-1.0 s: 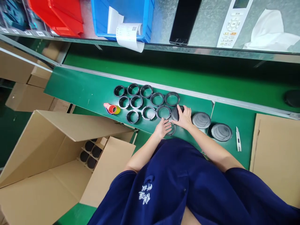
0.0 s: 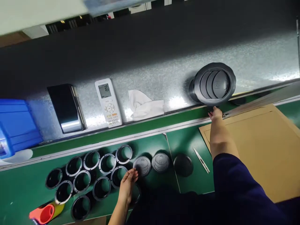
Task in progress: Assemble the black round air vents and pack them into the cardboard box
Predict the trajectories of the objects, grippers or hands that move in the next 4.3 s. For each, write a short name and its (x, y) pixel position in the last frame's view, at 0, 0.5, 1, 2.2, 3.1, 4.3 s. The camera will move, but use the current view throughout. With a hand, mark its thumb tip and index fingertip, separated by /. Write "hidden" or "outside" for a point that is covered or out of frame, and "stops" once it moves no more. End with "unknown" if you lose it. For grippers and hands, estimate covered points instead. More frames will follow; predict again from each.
black round air vent: (142, 166) (142, 166) (142, 166) (142, 166) (142, 166) outside
black round air vent: (160, 162) (160, 162) (160, 162) (160, 162) (160, 162) outside
black round air vent: (212, 112) (140, 163) (127, 209) (122, 166) (117, 162) hidden
left hand: (135, 171)/(134, 169) (133, 164)/(135, 154) (105, 199)/(125, 184) (102, 187)/(119, 175) (120, 184)/(122, 181) outside
right hand: (213, 98)/(207, 104) (146, 175)/(147, 171) (130, 208)/(126, 199) (121, 186)/(119, 162) (158, 146)/(161, 141) outside

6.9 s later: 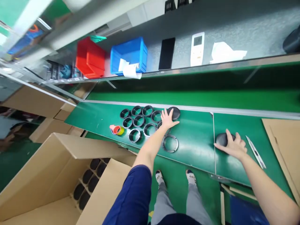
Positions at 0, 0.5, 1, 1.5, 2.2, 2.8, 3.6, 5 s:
black round air vent: (225, 140) (165, 160) (91, 184) (99, 192) (102, 192) (102, 192) (90, 186) hidden
black round air vent: (173, 113) (180, 126) (59, 224) (90, 210) (92, 209) (93, 207) hidden hidden
left hand: (177, 122)/(170, 110) (187, 132)/(176, 114) (74, 217)/outside (100, 212)/(94, 200) (103, 207)/(100, 198) (103, 208)/(101, 198) (94, 184)/(92, 180) unknown

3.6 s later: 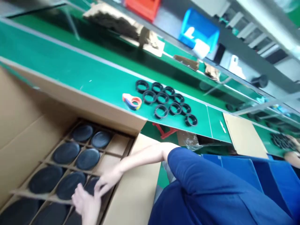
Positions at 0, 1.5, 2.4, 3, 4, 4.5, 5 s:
black round air vent: hidden (231, 102) (223, 105) (210, 111) (199, 114) (203, 114) (203, 114)
black round air vent: hidden hidden hidden hidden (237, 105) (237, 105) (225, 103)
right hand: (96, 199)/(97, 193) (230, 100)/(228, 101) (227, 103)/(219, 103) (217, 116)/(208, 111) (198, 114)/(196, 108) (238, 98)/(234, 99) (231, 99)/(233, 100)

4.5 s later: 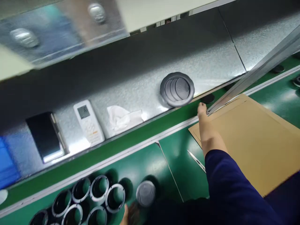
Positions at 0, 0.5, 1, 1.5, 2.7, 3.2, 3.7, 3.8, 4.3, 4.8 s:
black round air vent: (146, 193) (146, 193) (146, 193) (146, 193) (146, 193) (151, 197) (159, 192) (154, 200) outside outside
black round air vent: (207, 99) (175, 137) (114, 210) outside (118, 203) (125, 202) outside outside outside outside
right hand: (196, 98)/(195, 99) (191, 103)/(193, 102) outside outside (114, 219)/(112, 194) (131, 206)/(131, 184) (158, 207)/(151, 182) (151, 219)/(146, 187) outside outside

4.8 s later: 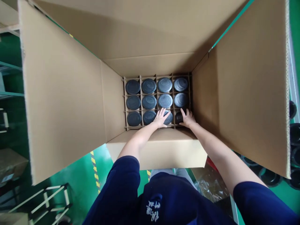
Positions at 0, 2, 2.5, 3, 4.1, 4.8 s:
flat cardboard sheet: hidden hidden outside outside (154, 121) (160, 107)
left hand: (167, 127)/(170, 113) outside outside outside (135, 139)/(133, 124) (139, 128)/(137, 112)

